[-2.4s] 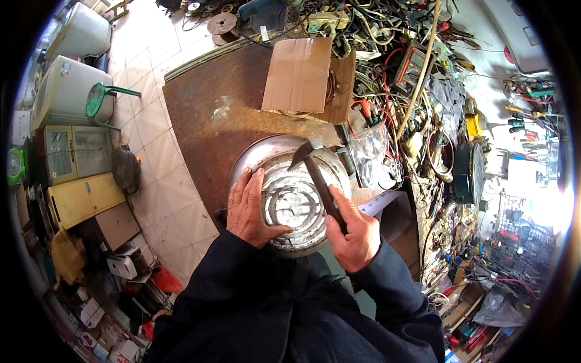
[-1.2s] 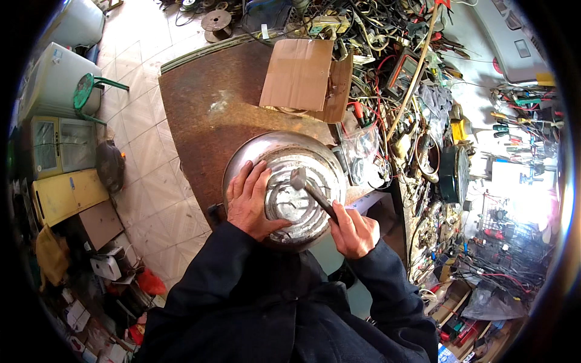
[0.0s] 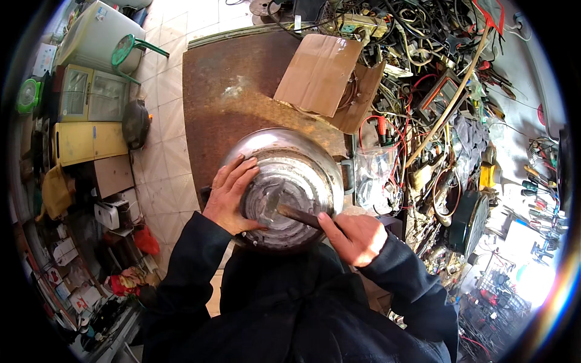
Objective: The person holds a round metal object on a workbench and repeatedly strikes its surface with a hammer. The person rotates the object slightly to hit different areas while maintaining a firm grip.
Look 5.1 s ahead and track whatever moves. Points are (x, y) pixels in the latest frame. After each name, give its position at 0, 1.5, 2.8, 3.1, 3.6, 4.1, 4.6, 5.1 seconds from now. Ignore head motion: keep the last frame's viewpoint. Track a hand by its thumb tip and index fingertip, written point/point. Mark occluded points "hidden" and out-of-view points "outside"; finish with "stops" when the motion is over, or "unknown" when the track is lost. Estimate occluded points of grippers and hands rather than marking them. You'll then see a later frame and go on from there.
hammer with dark handle: (295, 214) (311, 211) (294, 207) (296, 206) (295, 195) (305, 196) (313, 185) (294, 196)
left hand: (260, 224)/(256, 169) (269, 223)/(254, 167) stops
right hand: (336, 235)/(320, 213) (304, 251)/(320, 224) (281, 239)/(299, 220) (288, 242)/(298, 220) (306, 235)/(305, 199) (307, 237)/(316, 203) (321, 226)/(326, 193) (303, 241)/(306, 207)

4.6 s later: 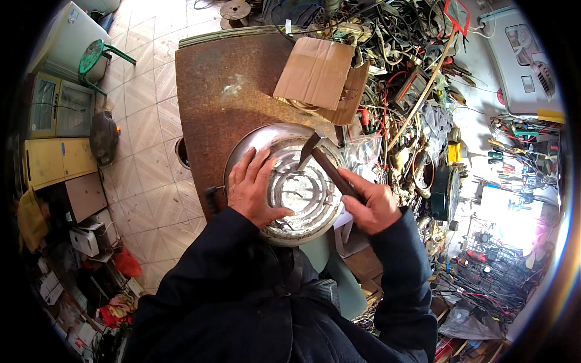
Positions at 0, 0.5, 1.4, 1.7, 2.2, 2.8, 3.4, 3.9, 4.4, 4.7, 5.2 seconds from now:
round steel electric pot: (286, 184) (286, 184) (286, 184) (285, 185) (284, 185) (287, 185) (293, 184) (285, 184) (263, 183) (267, 178) (268, 175)
hammer with dark handle: (330, 168) (314, 181) (309, 184) (309, 184) (306, 161) (340, 181) (362, 179) (356, 158) (334, 192) (334, 201) (340, 190)
right hand: (344, 202)/(342, 174) (328, 220)/(328, 188) (319, 225)/(321, 191) (325, 221)/(321, 188) (334, 180)/(312, 159) (337, 215)/(351, 185) (355, 205)/(359, 196) (351, 175)/(349, 167) (327, 216)/(330, 203) (332, 226)/(336, 210) (363, 184)/(364, 172)

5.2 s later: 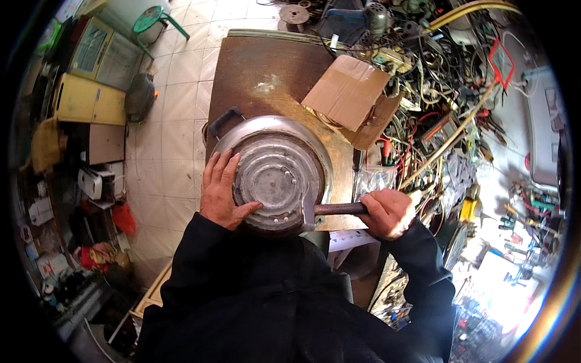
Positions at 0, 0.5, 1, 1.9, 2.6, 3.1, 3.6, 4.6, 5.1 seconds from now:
hammer with dark handle: (335, 210) (331, 184) (326, 176) (324, 173) (322, 173) (324, 174) (320, 169) (363, 206) (347, 233)
left hand: (257, 205)/(236, 155) (261, 210)/(239, 162) stops
right hand: (361, 211)/(363, 198) (355, 173)/(356, 153) (346, 149)/(347, 139) (343, 149)/(344, 138) (342, 149)/(344, 138) (341, 147)/(344, 135) (338, 143)/(340, 133) (361, 223)/(367, 224) (333, 253)/(333, 256)

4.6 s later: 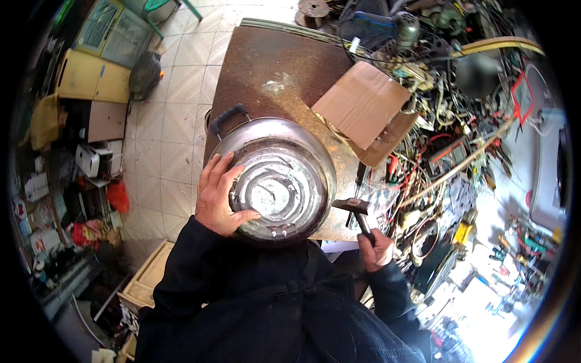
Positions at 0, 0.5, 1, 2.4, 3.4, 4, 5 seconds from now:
hammer with dark handle: (361, 221) (341, 244) (337, 250) (328, 235) (328, 232) (326, 232) (323, 232)
left hand: (254, 214)/(241, 167) (253, 205)/(241, 160) (240, 195)/(238, 157) (230, 206)/(237, 160) stops
right hand: (357, 238)/(362, 239) (325, 263)/(324, 265) (320, 265)/(315, 269) (315, 252)/(322, 249) (315, 251)/(323, 248) (311, 251)/(319, 248) (308, 250)/(314, 250)

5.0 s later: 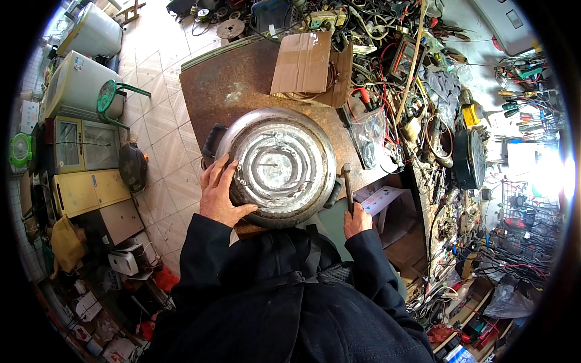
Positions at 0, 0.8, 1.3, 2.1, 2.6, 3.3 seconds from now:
hammer with dark handle: (349, 188) (352, 181) (320, 160) (329, 184) (326, 191) (319, 218)
left hand: (251, 209)/(235, 162) (257, 171)/(238, 135) (257, 172)/(250, 143) (256, 173)/(249, 143) (263, 167)/(248, 141) (259, 168)/(252, 140)
right hand: (346, 212)/(352, 209) (353, 202)/(360, 199) (328, 180)/(332, 167) (341, 205)/(345, 196) (339, 209)/(342, 200) (331, 230)/(334, 218)

